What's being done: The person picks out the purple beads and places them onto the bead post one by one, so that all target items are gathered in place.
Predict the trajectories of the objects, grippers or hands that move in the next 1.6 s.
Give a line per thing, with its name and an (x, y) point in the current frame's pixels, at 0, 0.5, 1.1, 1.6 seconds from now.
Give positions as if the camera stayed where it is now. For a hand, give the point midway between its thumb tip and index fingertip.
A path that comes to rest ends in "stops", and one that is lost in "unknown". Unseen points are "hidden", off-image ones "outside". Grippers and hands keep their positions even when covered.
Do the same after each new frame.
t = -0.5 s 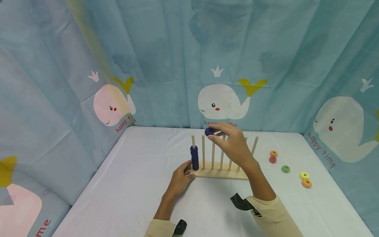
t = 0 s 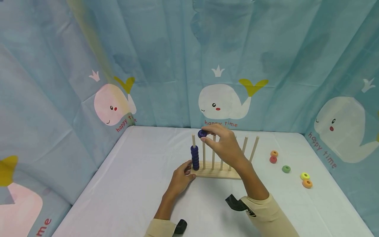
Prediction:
purple bead: (203, 134) (196, 135) (194, 133) (194, 145)
right hand: (198, 135) (192, 136) stops

